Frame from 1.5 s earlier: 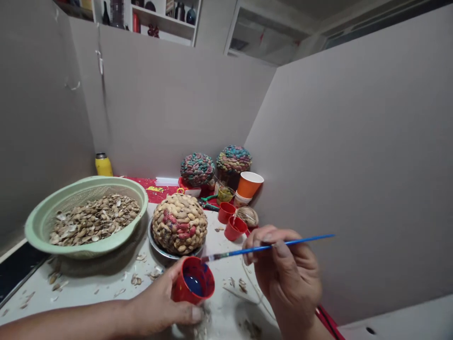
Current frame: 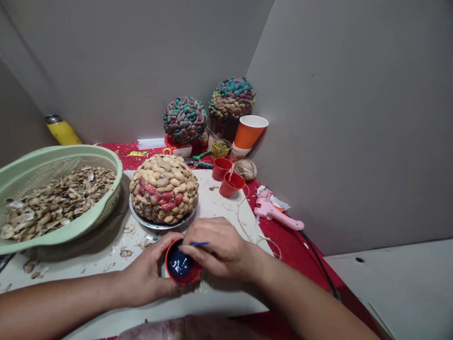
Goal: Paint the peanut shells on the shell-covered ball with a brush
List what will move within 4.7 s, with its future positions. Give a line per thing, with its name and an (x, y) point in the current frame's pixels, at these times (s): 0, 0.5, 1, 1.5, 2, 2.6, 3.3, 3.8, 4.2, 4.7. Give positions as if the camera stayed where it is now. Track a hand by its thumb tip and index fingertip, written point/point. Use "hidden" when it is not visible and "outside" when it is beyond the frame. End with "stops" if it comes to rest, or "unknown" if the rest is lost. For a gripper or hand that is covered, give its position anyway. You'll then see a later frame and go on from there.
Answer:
red cup of blue paint: (183, 263) (178, 263) (175, 257) (174, 257) (177, 260) (171, 250) (168, 249) (160, 240) (157, 235) (161, 239)
blue paintbrush: (194, 246) (186, 253) (184, 246) (183, 243) (192, 235) (199, 223) (203, 238) (203, 213) (208, 182) (216, 185)
left hand: (190, 286)/(191, 244) (185, 291)/(186, 252) (181, 280)/(186, 243) (177, 275)/(183, 235) (178, 286)/(178, 236) (178, 277)/(170, 231) (175, 270)/(166, 230) (169, 260)/(158, 221) stops
right hand: (185, 251)/(188, 260) (179, 257)/(186, 265) (176, 253)/(183, 255) (177, 250)/(179, 252) (187, 234)/(188, 243) (204, 205)/(202, 218) (198, 234)/(194, 244) (217, 197)/(210, 208) (217, 173)/(212, 180) (226, 175)/(220, 181)

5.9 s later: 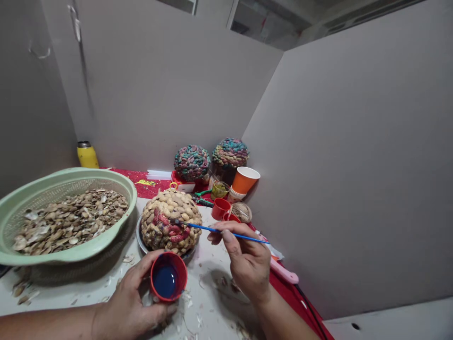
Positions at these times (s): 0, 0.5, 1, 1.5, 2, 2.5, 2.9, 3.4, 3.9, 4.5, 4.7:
red cup of blue paint: (168, 277) (170, 284) (170, 290) (170, 295) (174, 290) (179, 289) (181, 293) (180, 295) (181, 292) (175, 284) (172, 281)
blue paintbrush: (222, 232) (230, 231) (235, 226) (228, 226) (247, 220) (258, 222) (225, 271) (209, 276) (209, 284) (214, 249) (211, 250)
left hand: (171, 298)/(168, 255) (170, 302)/(168, 257) (172, 312)/(179, 273) (173, 330)/(184, 283) (180, 331)/(183, 278) (189, 324)/(188, 281) (187, 324)/(187, 274) (187, 322)/(186, 275) (186, 323)/(185, 275) (182, 315)/(177, 265) (178, 313)/(173, 261)
right hand: (224, 232)/(217, 230) (231, 230)/(225, 229) (239, 225)/(233, 224) (230, 224)/(224, 224) (256, 218)/(251, 218) (276, 218)/(266, 219) (223, 272)/(218, 278) (206, 280)/(201, 287) (201, 285)/(197, 291) (220, 240)/(216, 243) (221, 235)/(218, 238)

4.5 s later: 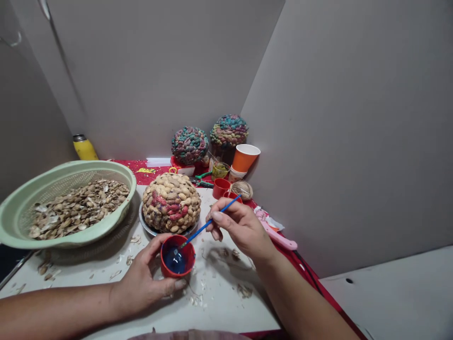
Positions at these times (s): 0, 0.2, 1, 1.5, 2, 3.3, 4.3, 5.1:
red cup of blue paint: (177, 257) (174, 255) (160, 237) (165, 243) (168, 246) (172, 251) stops
blue paintbrush: (208, 223) (206, 224) (215, 197) (219, 198) (214, 202) (218, 197) (216, 207) (233, 205)
left hand: (184, 281)/(178, 241) (181, 279)/(174, 238) (171, 251)/(157, 220) (175, 260)/(165, 227) (177, 266)/(167, 232) (178, 272)/(174, 236) stops
right hand: (213, 213)/(211, 218) (214, 209)/(213, 214) (226, 192)/(223, 195) (224, 193)/(222, 195) (220, 200)/(215, 200) (222, 196)/(219, 196) (219, 211)/(212, 209) (233, 207)/(231, 204)

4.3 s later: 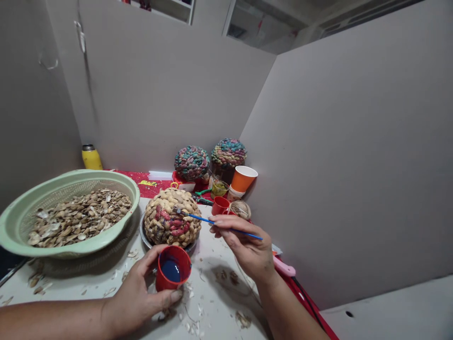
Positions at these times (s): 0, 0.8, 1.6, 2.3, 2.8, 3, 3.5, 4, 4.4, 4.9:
red cup of blue paint: (173, 268) (172, 268) (176, 272) (176, 278) (177, 285) (178, 287) (180, 281) stops
blue paintbrush: (219, 225) (235, 224) (212, 260) (220, 254) (210, 256) (218, 251) (220, 257) (214, 264) (212, 267) (207, 265)
left hand: (178, 291)/(175, 253) (175, 289)/(173, 252) (181, 292)/(179, 255) (180, 304)/(181, 260) (183, 317)/(185, 265) (183, 320)/(184, 265) (183, 303)/(184, 261) (184, 301)/(184, 259) stops
right hand: (222, 229)/(215, 226) (235, 226)/(233, 223) (213, 265)/(205, 265) (220, 254)/(216, 253) (214, 253)/(209, 251) (218, 249)/(214, 247) (220, 260)/(214, 263) (212, 265)/(204, 268) (210, 265)/(203, 269) (208, 265)/(199, 267)

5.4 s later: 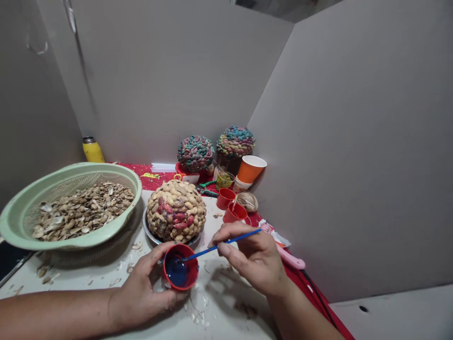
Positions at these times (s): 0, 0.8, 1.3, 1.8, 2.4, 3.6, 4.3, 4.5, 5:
red cup of blue paint: (180, 267) (169, 253) (174, 258) (175, 259) (176, 262) (179, 272) (181, 276) (182, 276) (183, 282)
blue paintbrush: (219, 246) (221, 223) (221, 199) (225, 201) (230, 209) (232, 216) (241, 217) (240, 220) (241, 216)
left hand: (185, 288)/(181, 249) (176, 272)/(167, 234) (176, 279)/(171, 240) (176, 280)/(172, 240) (176, 280)/(171, 242) (179, 297)/(172, 247) (177, 300)/(175, 251) (179, 301)/(177, 252) (182, 309)/(179, 256)
right hand: (217, 244)/(213, 242) (230, 214)/(229, 212) (225, 195)/(226, 194) (233, 200)/(232, 196) (232, 211)/(230, 208) (235, 218)/(232, 216) (240, 220)/(239, 217) (240, 222)/(242, 217) (246, 215)/(245, 214)

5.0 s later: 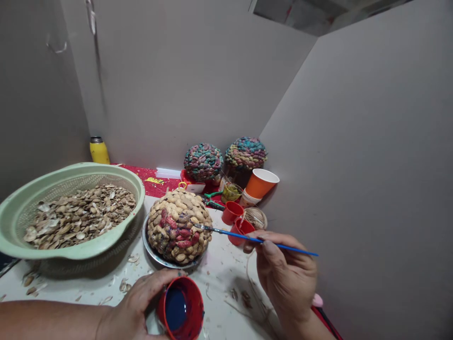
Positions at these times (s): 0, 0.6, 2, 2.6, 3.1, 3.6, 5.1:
red cup of blue paint: (181, 309) (180, 305) (179, 293) (173, 281) (180, 292) (182, 300) (244, 293)
blue paintbrush: (256, 241) (248, 241) (232, 284) (244, 228) (248, 226) (257, 232) (323, 242)
left hand: outside/(179, 278) (177, 334)/(177, 274) (183, 316)/(183, 267) (180, 310)/(173, 259) (185, 316)/(182, 266) (184, 320)/(185, 274) (235, 306)/(243, 271)
right hand: (262, 240)/(261, 239) (253, 240)/(252, 240) (232, 285)/(226, 280) (255, 226)/(252, 224) (259, 225)/(255, 222) (260, 233)/(257, 227) (355, 244)/(344, 240)

